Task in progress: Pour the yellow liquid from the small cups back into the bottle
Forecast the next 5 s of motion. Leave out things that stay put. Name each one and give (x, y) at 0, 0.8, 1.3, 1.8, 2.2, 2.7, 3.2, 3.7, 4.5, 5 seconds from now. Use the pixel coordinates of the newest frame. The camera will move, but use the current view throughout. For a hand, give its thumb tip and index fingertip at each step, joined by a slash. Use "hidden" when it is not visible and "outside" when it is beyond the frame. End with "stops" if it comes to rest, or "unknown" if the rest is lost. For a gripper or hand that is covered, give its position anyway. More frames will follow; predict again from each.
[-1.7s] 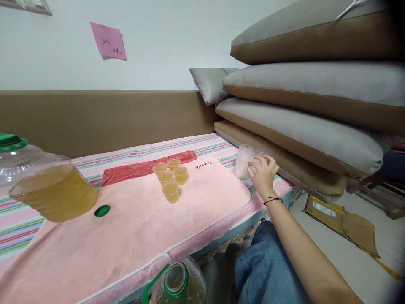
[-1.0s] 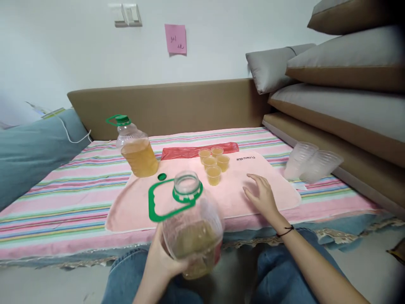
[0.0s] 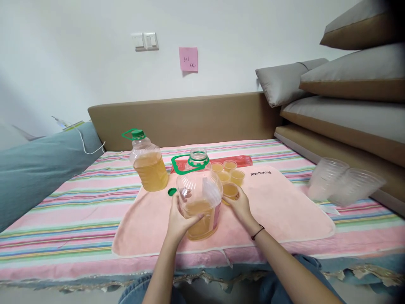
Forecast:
open clear plastic bottle with green handle: (199, 200) (192, 213) (189, 209) (190, 207) (190, 208) (187, 210) (183, 211) (180, 212) stops
small clear plastic cup: (230, 193) (249, 171) (243, 165) (241, 165) (237, 163) (227, 159) (221, 156) (214, 155) (202, 153) (198, 152)
left hand: (204, 213)/(185, 191) (195, 226)/(181, 192) (191, 222)/(180, 189) (191, 224)/(180, 189) (189, 226)/(179, 190) (185, 228)/(176, 190) (183, 229)/(173, 191) (180, 228)/(171, 190) (178, 230)/(168, 194) (177, 230)/(167, 193)
right hand: (221, 194)/(228, 184) (238, 178)/(241, 156) (234, 173)/(236, 150) (232, 175)/(231, 150) (230, 177)/(226, 151) (221, 176)/(216, 153) (215, 175)/(209, 152) (210, 174)/(203, 149) (200, 174)/(192, 149) (197, 173)/(186, 149)

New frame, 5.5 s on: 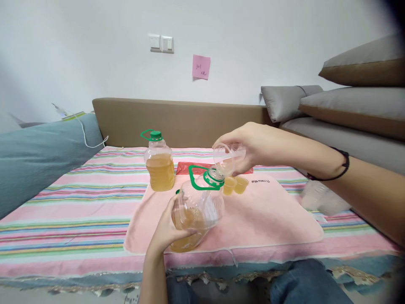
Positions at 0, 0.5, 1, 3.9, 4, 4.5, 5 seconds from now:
small clear plastic cup: (228, 159) (224, 157) (216, 158) (344, 196) stops
right hand: (230, 173)/(217, 155) (223, 168)/(212, 154) (214, 157)/(199, 169) (288, 223)/(290, 207) (293, 225)/(296, 213) (295, 220)/(295, 208) (238, 185)/(243, 176)

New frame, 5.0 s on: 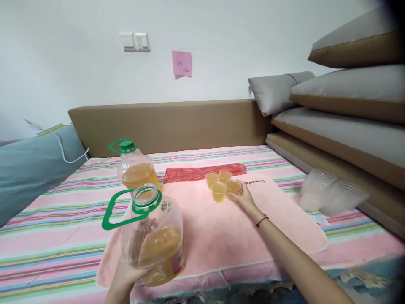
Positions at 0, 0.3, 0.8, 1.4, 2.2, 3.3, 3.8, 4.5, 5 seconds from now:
open clear plastic bottle with green handle: hidden (157, 240) (161, 238) (176, 235) (180, 232) (180, 236) (178, 235) (176, 236) (174, 236)
small clear plastic cup: (233, 189) (234, 190) (240, 186) (237, 177) (231, 184) (225, 181) (221, 177) (214, 174) (210, 172)
right hand: (228, 193)/(234, 180) (225, 191)/(232, 182) (232, 187)/(238, 177) (227, 185)/(229, 161) (219, 201)/(216, 170) (214, 204)/(205, 172) (211, 202)/(204, 171) (203, 201)/(196, 169) (200, 202)/(189, 168)

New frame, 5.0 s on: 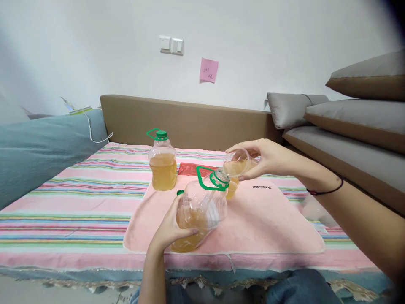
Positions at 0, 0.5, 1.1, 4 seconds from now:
small clear plastic cup: (239, 163) (235, 162) (231, 161) (365, 191)
right hand: (238, 180)/(226, 156) (235, 179)/(221, 156) (231, 178)/(216, 158) (360, 188)/(369, 188)

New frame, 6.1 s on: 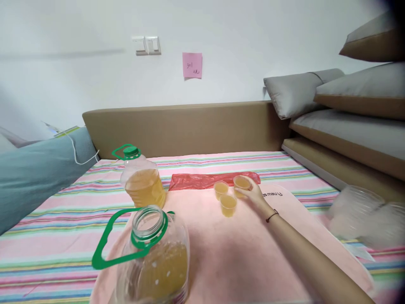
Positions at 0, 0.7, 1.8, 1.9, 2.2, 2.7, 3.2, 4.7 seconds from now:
open clear plastic bottle with green handle: (155, 263) (181, 260) (181, 264) (180, 266) (179, 264) (177, 264) stops
small clear plastic cup: (242, 186) (254, 204) (237, 220) (235, 221) (228, 216) (215, 213) (201, 208) (182, 205)
left hand: (157, 289)/(141, 244) (183, 284)/(171, 223) (181, 294)/(172, 232) (181, 295)/(172, 232) (179, 296)/(170, 232) (175, 296)/(166, 230) (174, 297)/(164, 229) (172, 294)/(163, 231)
right hand: (236, 187)/(240, 178) (247, 212)/(241, 179) (227, 240)/(216, 195) (226, 241)/(216, 197) (221, 241)/(211, 195) (208, 239)/(198, 195) (200, 241)/(188, 192) (201, 230)/(176, 200)

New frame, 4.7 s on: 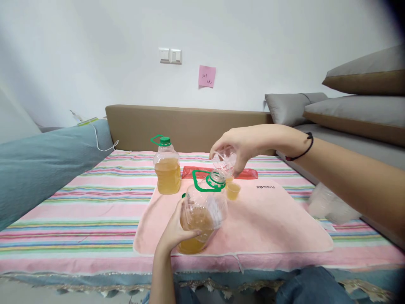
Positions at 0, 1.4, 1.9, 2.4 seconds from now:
small clear plastic cup: (225, 161) (393, 194) (349, 190) (358, 194)
right hand: (234, 175)/(216, 164) (384, 192)/(394, 191) (338, 183)/(348, 182) (333, 195)/(350, 187)

